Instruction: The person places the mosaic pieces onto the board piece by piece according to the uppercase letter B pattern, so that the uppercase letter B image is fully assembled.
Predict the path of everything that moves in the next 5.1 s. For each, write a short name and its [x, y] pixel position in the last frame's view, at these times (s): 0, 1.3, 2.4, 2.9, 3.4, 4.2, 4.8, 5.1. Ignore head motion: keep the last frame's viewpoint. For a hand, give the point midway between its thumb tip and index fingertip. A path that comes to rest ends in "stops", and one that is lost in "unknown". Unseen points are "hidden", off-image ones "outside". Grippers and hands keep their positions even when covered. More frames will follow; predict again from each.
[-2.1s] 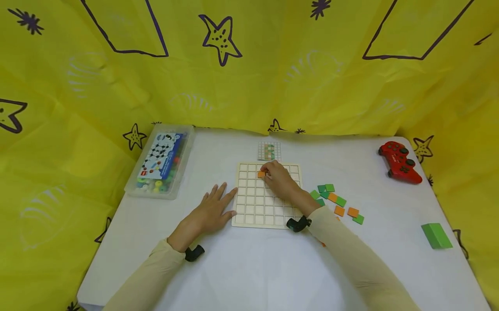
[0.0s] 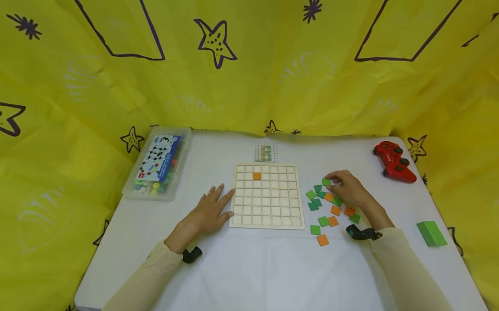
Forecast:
light green square tile: [327, 182] [275, 175] [266, 177] stops
dark green quarter-circle tile: [318, 188] [318, 188] [318, 188] [316, 186] [315, 183] [306, 178] [279, 175] [274, 176]
right hand: [330, 182] [279, 175] [275, 177] [322, 185] [317, 180] [308, 178] [282, 175] [275, 177]

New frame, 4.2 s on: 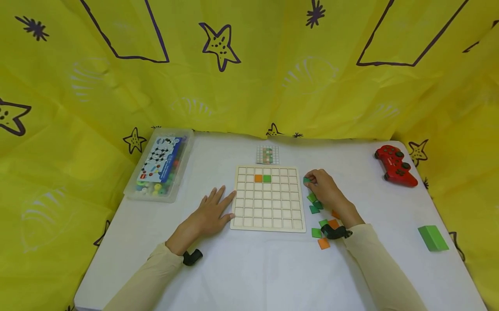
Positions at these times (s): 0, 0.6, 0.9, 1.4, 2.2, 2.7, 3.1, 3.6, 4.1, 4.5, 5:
dark green quarter-circle tile: [307, 181] [281, 178] [275, 179] stops
light green square tile: [338, 205] [338, 205] [338, 205] [338, 205] [340, 202] [342, 201] [338, 192] [319, 181] [276, 183] [261, 186] [257, 187]
right hand: [309, 180] [284, 177] [277, 179] [277, 181] [337, 199] [345, 201] [343, 193] [324, 181] [280, 183] [264, 187] [263, 189]

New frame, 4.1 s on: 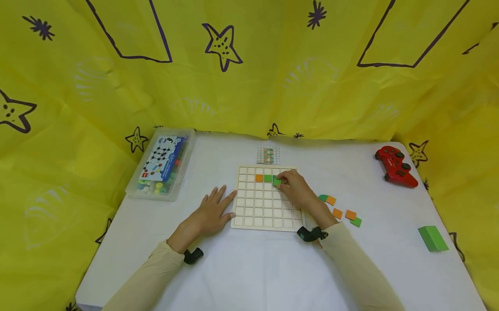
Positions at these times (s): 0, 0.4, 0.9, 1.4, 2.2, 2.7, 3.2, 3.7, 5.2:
light green square tile: [277, 182] [262, 186] stops
orange square tile: [331, 200] [331, 200] [331, 200] [332, 198] [334, 194] [326, 186] [304, 182] [282, 185] [277, 187]
right hand: [281, 182] [265, 187] [263, 188] [311, 186] [339, 196] [333, 186] [310, 182] [286, 185] [336, 205]

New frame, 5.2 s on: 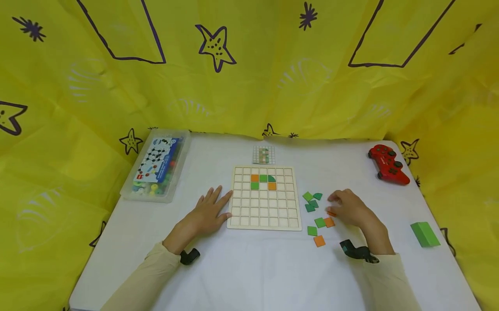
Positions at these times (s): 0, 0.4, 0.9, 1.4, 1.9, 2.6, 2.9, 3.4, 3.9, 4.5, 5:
orange square tile: [332, 212] [333, 204] [334, 199] [329, 192] [291, 186] [258, 192] [255, 194] stops
light green square tile: [307, 196] [307, 196] [307, 196] [307, 196] [307, 196] [307, 196] [307, 196] [307, 196] [308, 195] [308, 186] [301, 183]
right hand: [331, 204] [335, 205] [338, 200] [334, 191] [296, 186] [260, 193] [258, 195] [267, 192] [310, 193] [311, 185] [304, 182]

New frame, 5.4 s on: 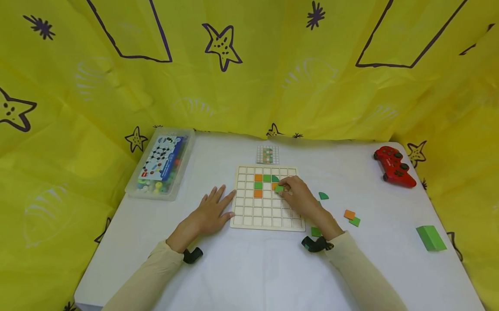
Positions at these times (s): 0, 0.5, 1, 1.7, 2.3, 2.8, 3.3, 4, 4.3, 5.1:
light green square tile: [279, 189] [266, 194] stops
dark green quarter-circle tile: [324, 196] [324, 196] [324, 196] [326, 193] [324, 193] [317, 190] [280, 193] [275, 194] stops
right hand: [283, 189] [271, 197] [290, 190] [326, 194] [327, 195] [319, 191] [282, 195] [279, 197] [285, 194] [359, 212]

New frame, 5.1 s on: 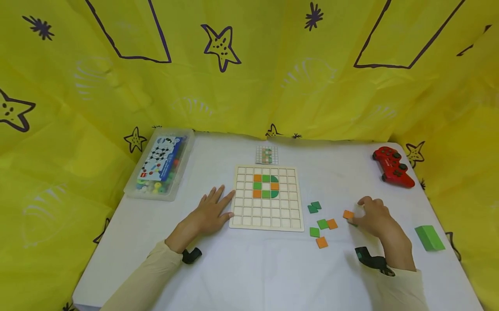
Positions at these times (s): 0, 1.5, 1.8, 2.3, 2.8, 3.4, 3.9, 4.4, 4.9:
light green square tile: [353, 221] [287, 194] [266, 198] [257, 203] stops
orange square tile: [349, 215] [349, 215] [349, 215] [349, 215] [349, 215] [316, 191] [312, 188] [294, 188] [265, 204]
right hand: [357, 212] [290, 194] [269, 199] [259, 206] [275, 198] [318, 190] [316, 188] [296, 188] [269, 205]

